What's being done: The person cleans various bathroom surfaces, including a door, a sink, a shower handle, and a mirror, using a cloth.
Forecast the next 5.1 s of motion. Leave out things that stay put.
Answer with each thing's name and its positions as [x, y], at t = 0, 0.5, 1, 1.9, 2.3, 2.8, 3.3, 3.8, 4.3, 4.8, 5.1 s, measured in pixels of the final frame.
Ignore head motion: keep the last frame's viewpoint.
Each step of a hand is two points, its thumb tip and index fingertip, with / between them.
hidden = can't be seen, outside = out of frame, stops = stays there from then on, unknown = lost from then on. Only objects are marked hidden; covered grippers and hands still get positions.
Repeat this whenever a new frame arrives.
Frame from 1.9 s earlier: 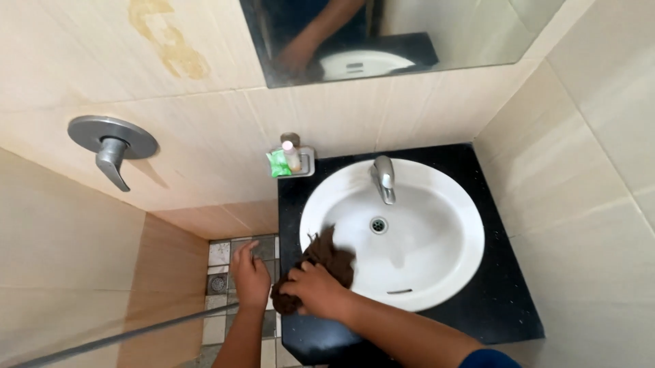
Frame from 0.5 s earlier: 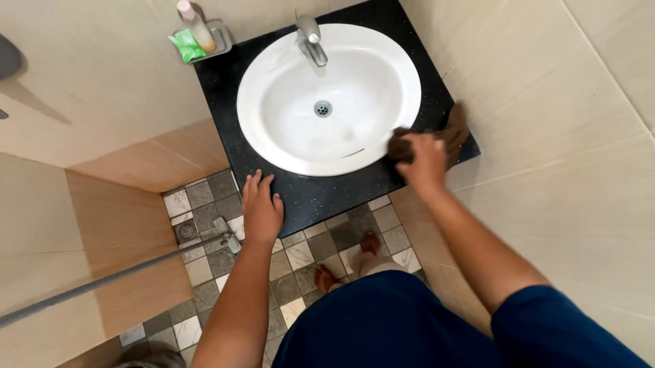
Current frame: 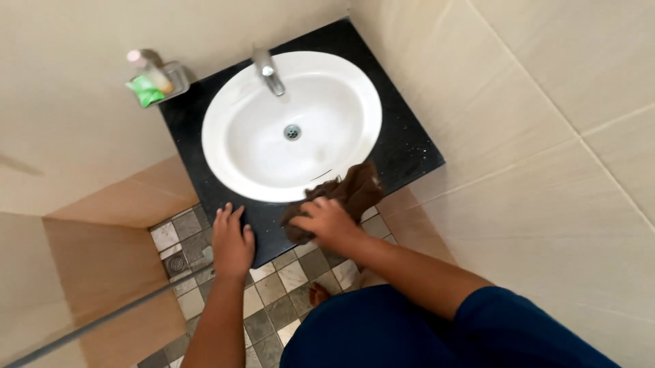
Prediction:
brown cleaning cloth: [341, 198] [407, 133] [389, 151] [364, 80] [393, 131] [392, 169] [384, 113] [340, 75] [345, 90] [365, 173] [344, 206]
left hand: [246, 226]/[240, 208] [244, 216]/[236, 204] [245, 191]/[230, 181] [247, 194]/[229, 178] [247, 192]/[229, 175] [258, 192]/[240, 175] [261, 191]/[246, 174] [265, 190]/[254, 173] [264, 189]/[255, 175] [265, 192]/[256, 179] [254, 218]/[245, 202]
right hand: [316, 236]/[295, 218] [397, 155]/[392, 128] [356, 179]/[344, 156] [362, 92]/[360, 69] [370, 149]/[360, 125] [368, 197]/[357, 172] [370, 123]/[368, 98] [302, 85]/[294, 60] [344, 84]/[330, 64] [372, 177]/[357, 159] [330, 227]/[315, 208]

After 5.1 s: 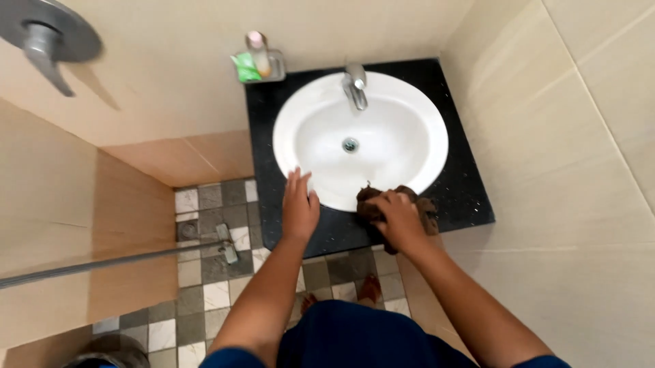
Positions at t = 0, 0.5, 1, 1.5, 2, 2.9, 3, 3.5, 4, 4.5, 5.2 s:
brown cleaning cloth: [399, 210] [346, 196] [303, 96] [324, 92] [292, 139] [363, 196] [380, 197] [471, 181] [465, 170] [453, 165] [445, 144]
left hand: [313, 191]/[309, 174] [272, 197]/[272, 180] [290, 147]/[286, 132] [296, 138]/[287, 119] [274, 157]/[266, 143] [303, 194]/[294, 176] [311, 194]/[302, 176] [321, 191]/[307, 172] [320, 181]/[302, 169] [318, 183]/[299, 172] [322, 189]/[311, 169]
right hand: [378, 224]/[372, 202] [309, 201]/[299, 178] [307, 103]/[298, 82] [319, 93]/[319, 73] [294, 155]/[277, 139] [352, 225]/[334, 218] [367, 231]/[348, 220] [448, 202]/[437, 181] [443, 187]/[448, 166] [437, 187]/[456, 156] [431, 150]/[442, 132]

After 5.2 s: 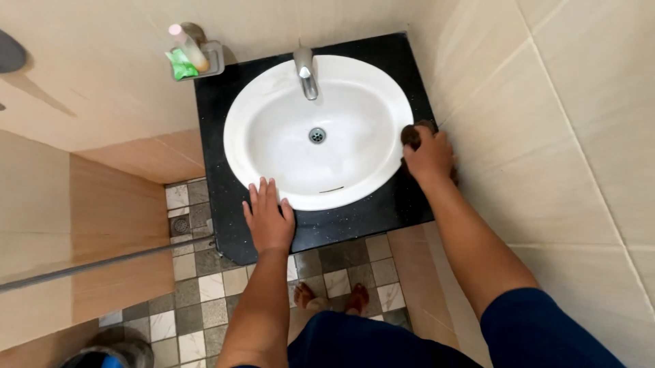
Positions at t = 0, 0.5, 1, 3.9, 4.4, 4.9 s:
brown cleaning cloth: [422, 141] [428, 173] [434, 179] [438, 182] [340, 220] [243, 182]
left hand: [284, 200]/[271, 179] [288, 220]/[278, 198] [313, 217]/[298, 195] unknown
right hand: [406, 149]/[419, 128] [401, 192]/[409, 165] [403, 191]/[410, 167] [409, 199]/[417, 171] [308, 254]/[299, 223] [202, 177]/[202, 153]

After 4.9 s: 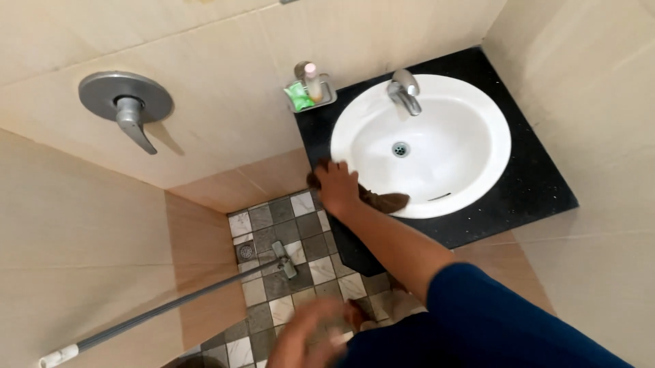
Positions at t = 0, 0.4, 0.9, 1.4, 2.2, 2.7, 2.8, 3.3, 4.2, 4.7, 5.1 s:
brown cleaning cloth: [358, 193] [332, 185] [329, 177] [376, 214] [534, 195] [540, 164] [538, 161] [539, 170] [482, 214] [293, 222] [126, 95]
left hand: [329, 309]/[330, 286] [337, 270]/[325, 253] [322, 233]/[312, 221] [325, 194]/[315, 178] [411, 191]/[398, 172] [414, 199]/[404, 179] [414, 200]/[404, 180] [416, 199]/[405, 180] [350, 223]/[345, 214] [196, 220]/[184, 208] [141, 146]/[113, 127]
right hand: [320, 192]/[320, 170] [314, 140]/[323, 127] [303, 142]/[306, 125] [374, 239]/[359, 216] [536, 158]/[546, 135] [524, 132]/[527, 106] [521, 128]/[526, 103] [526, 171]/[522, 150] [438, 229]/[426, 208] [282, 195]/[289, 175] [139, 102]/[105, 73]

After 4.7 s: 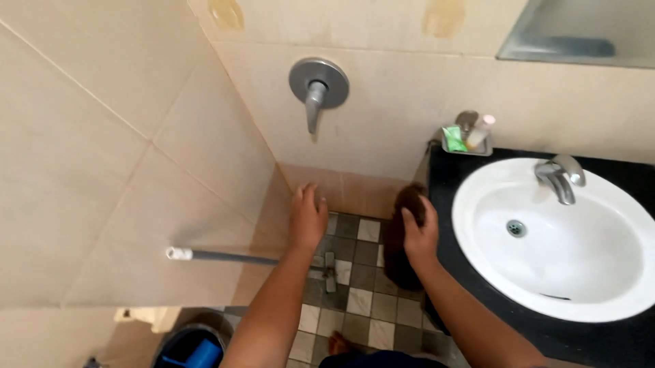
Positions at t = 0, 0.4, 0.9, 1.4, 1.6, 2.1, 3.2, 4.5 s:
brown cleaning cloth: [404, 237] [335, 78] [342, 113] [333, 74] [340, 88] [345, 95] [339, 93] [306, 136]
left hand: [323, 197]/[317, 183] [309, 120]/[297, 97] [312, 95]/[305, 75] [288, 63]/[273, 29] [292, 74]/[283, 35] [299, 84]/[288, 43] [279, 75]/[276, 42] [284, 78]/[276, 43]
right hand: [406, 209]/[418, 195] [338, 86]/[333, 57] [348, 115]/[340, 92] [338, 84]/[326, 58] [346, 96]/[335, 72] [349, 105]/[338, 84] [342, 101]/[335, 78] [321, 114]/[321, 109]

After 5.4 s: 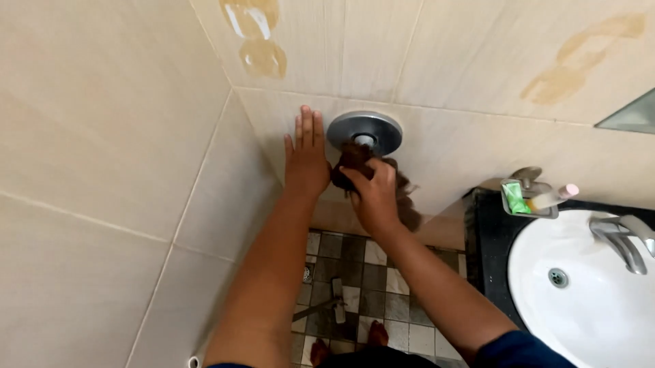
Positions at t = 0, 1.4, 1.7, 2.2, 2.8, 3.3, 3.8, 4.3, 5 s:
brown cleaning cloth: [370, 176] [312, 174] [331, 132] [335, 154] [329, 142] [318, 139] [339, 121] [336, 160] [342, 123]
left hand: [324, 161]/[315, 113] [321, 175]/[293, 171] [358, 148]/[334, 126] [333, 148]/[314, 148] [332, 137]/[313, 132] [322, 130]/[310, 129] [369, 141]/[350, 106] [327, 156]/[338, 157] [368, 140]/[333, 117]
right hand: [357, 194]/[346, 170] [394, 189]/[397, 161] [420, 129]/[421, 98] [417, 121]/[420, 93] [411, 123]/[418, 95] [407, 121]/[413, 92] stops

